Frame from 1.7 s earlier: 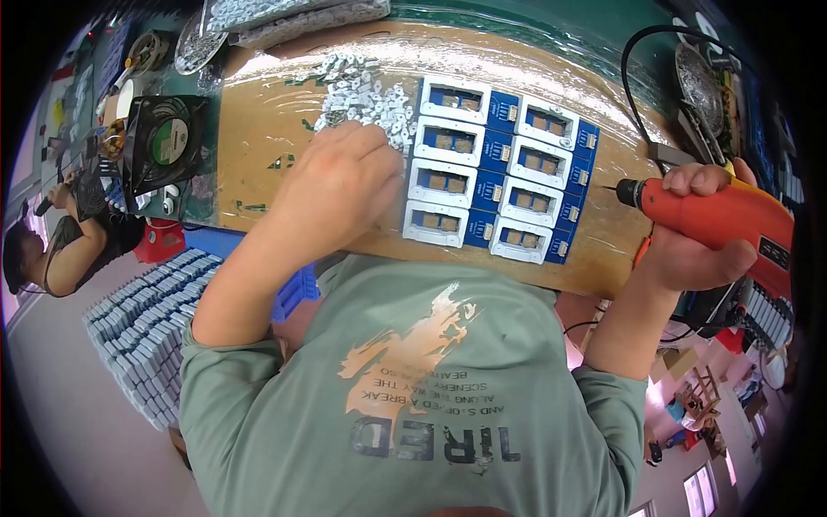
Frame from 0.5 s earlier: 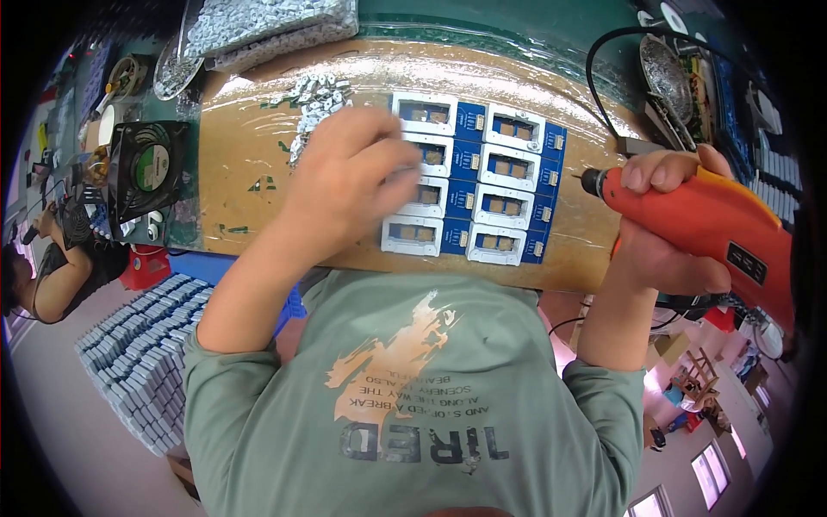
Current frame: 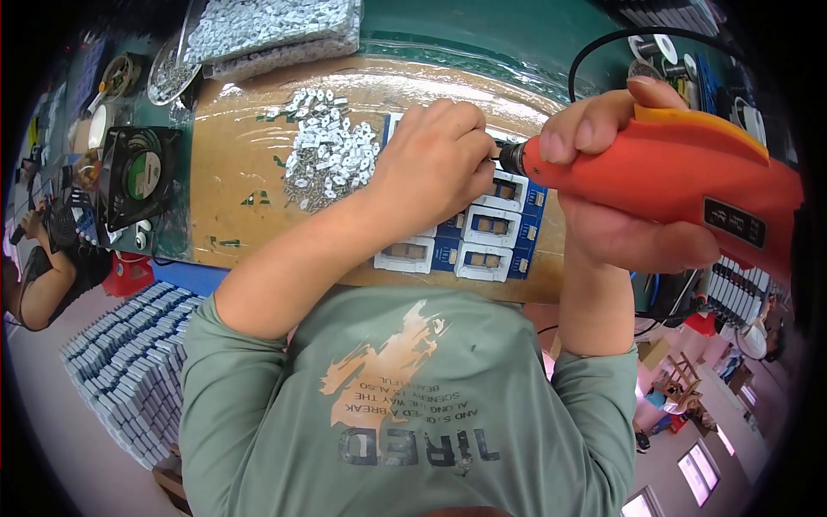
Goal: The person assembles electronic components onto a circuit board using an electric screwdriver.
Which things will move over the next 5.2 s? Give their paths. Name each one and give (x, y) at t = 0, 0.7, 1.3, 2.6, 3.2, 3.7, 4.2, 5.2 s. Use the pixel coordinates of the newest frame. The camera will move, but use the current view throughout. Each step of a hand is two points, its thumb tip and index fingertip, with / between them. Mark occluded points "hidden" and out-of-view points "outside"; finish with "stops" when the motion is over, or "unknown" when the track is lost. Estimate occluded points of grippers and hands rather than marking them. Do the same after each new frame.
red electric screwdriver: (672, 174) (655, 154) (687, 195) (676, 225) (676, 225) (665, 220) (660, 221) (682, 240)
left hand: (483, 168)/(481, 154) (488, 169)/(482, 155) (475, 119)/(467, 103) (341, 222)/(348, 198) (336, 218)/(334, 207) (348, 224)/(347, 215) (347, 218)/(344, 211) (490, 194)/(498, 182)
right hand: (717, 319)/(642, 72) (629, 226)/(545, 58) (673, 186)/(675, 130) (698, 264)/(687, 163) (712, 272)/(696, 176) (718, 274)/(699, 173) (712, 275)/(690, 167) (715, 360)/(701, 160)

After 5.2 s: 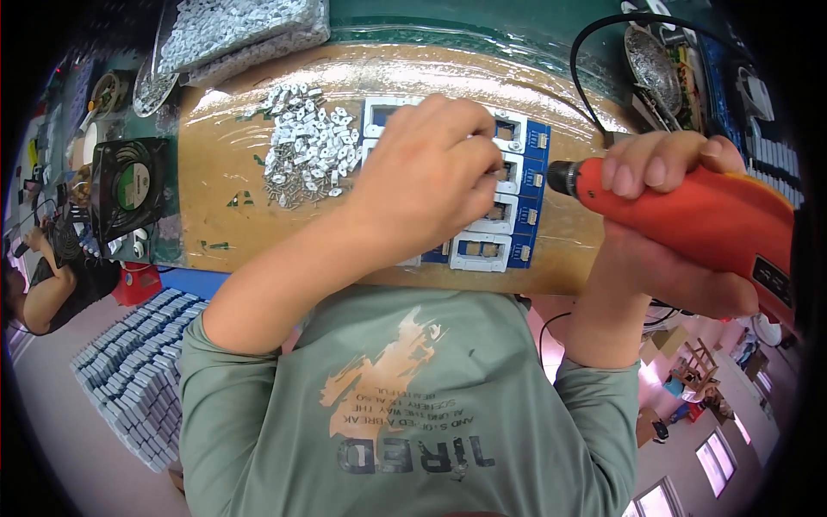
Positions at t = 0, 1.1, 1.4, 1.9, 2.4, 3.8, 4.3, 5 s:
red electric screwdriver: (698, 217) (675, 153) (668, 142) (664, 147) (687, 173) (679, 194) stops
left hand: (481, 179)/(487, 165) (500, 166)/(503, 151) (496, 159)/(506, 151) (505, 165)/(501, 152) (497, 161)/(498, 143) (335, 199)/(328, 188) (331, 202)/(330, 188) (330, 195)/(332, 181)
right hand: (739, 359)/(712, 119) (747, 314)/(635, 42) (746, 321)/(638, 40) (719, 292)/(589, 43) (750, 243)/(683, 66) (726, 247)/(687, 121) (727, 257)/(687, 121) (732, 268)/(689, 125)

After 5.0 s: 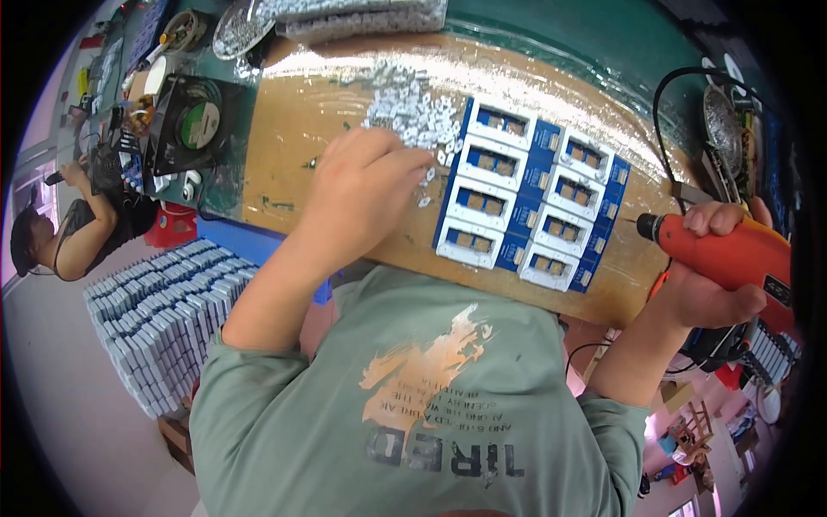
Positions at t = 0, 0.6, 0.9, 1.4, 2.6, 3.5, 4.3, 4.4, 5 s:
red electric screwdriver: (729, 255) (726, 258) (726, 259) (725, 263) (732, 303) (726, 287) (725, 267) (724, 275) (728, 287)
left hand: (416, 179)/(422, 166) (435, 177)/(442, 165) (405, 199)/(411, 184) (415, 210)/(418, 201) (573, 221)/(581, 211) (580, 221)/(587, 213) (589, 227)/(590, 211) (581, 227)/(584, 208) (415, 194)/(418, 181)
right hand: (760, 329)/(748, 192) (757, 324)/(749, 200) (761, 335)/(754, 208) (761, 347)/(759, 217) (711, 481)/(783, 235) (713, 442)/(746, 222) (730, 399)/(736, 173) (734, 408)/(758, 199) (743, 357)/(751, 226)

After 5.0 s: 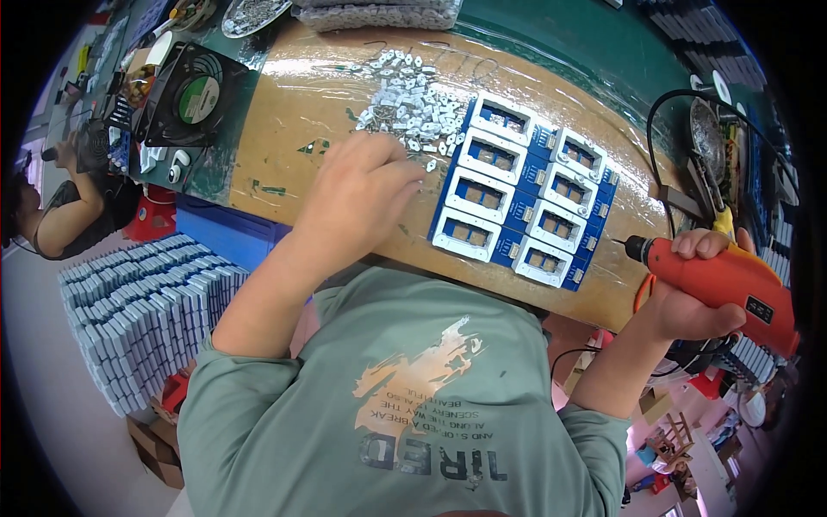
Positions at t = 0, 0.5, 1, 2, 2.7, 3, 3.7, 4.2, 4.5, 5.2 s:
red electric screwdriver: (717, 280) (715, 277) (713, 278) (711, 289) (722, 277) (715, 258) (708, 241) (703, 238) (716, 229) (722, 280)
left hand: (412, 187)/(416, 174) (415, 214)/(420, 205) (397, 196)/(395, 188) (407, 222)/(417, 208) (483, 206)/(491, 193) (543, 202)/(547, 195) (543, 203)/(549, 193) (552, 214)/(554, 194) (545, 207)/(548, 186) (414, 184)/(445, 162)
right hand: (737, 343)/(737, 225) (743, 327)/(735, 224) (741, 345)/(739, 229) (726, 372)/(735, 232) (729, 422)/(755, 209) (725, 412)/(739, 168) (733, 397)/(704, 140) (694, 395)/(678, 147) (740, 334)/(696, 127) (742, 335)/(738, 228)

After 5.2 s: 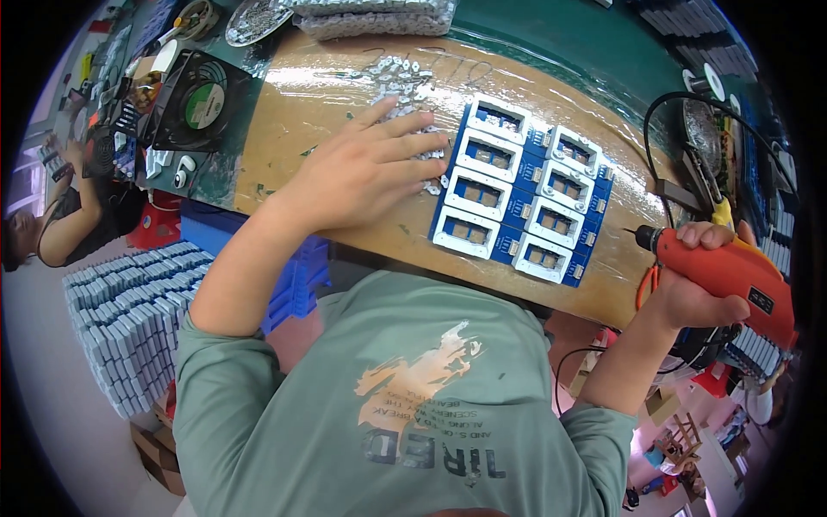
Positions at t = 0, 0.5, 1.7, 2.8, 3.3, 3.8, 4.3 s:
red electric screwdriver: (721, 268) (719, 261) (717, 266) (716, 277) (711, 262) (707, 255) (706, 251)
left hand: (412, 186)/(442, 163) (414, 211)/(418, 202) (391, 203)/(394, 192) (553, 218)/(559, 209) (554, 218)/(561, 206) (557, 216)/(568, 207) (559, 216)/(567, 209)
right hand: (744, 320)/(735, 215) (747, 319)/(736, 214) (744, 335)/(739, 218) (720, 429)/(744, 193) (721, 417)/(728, 184) (737, 406)/(716, 171) (724, 413)/(720, 180)

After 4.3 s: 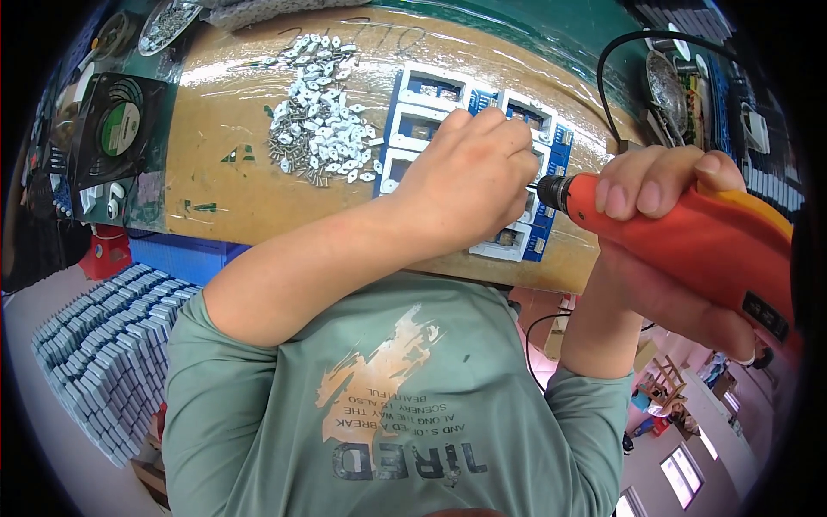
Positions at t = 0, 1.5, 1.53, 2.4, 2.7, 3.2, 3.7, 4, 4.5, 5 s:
red electric screwdriver: (691, 235) (690, 229) (689, 229) (688, 217) (688, 216) (686, 217) (685, 217) (686, 216) (686, 216) (682, 221)
left hand: (513, 189)/(522, 181) (350, 198)/(352, 183) (348, 200)/(351, 185) (336, 177)/(336, 170) (331, 182)/(330, 168) (348, 189)/(356, 173) (343, 188)/(354, 175) (322, 195)/(323, 179) (336, 189)/(345, 175) (348, 205)/(352, 189)
right hand: (711, 398)/(715, 163) (722, 318)/(702, 167) (722, 320)/(702, 168) (726, 299)/(694, 153) (728, 286)/(694, 151) (725, 305)/(694, 154) (724, 291)/(691, 150) (726, 292)/(695, 159) (728, 287)/(695, 157) (725, 305)/(700, 166)

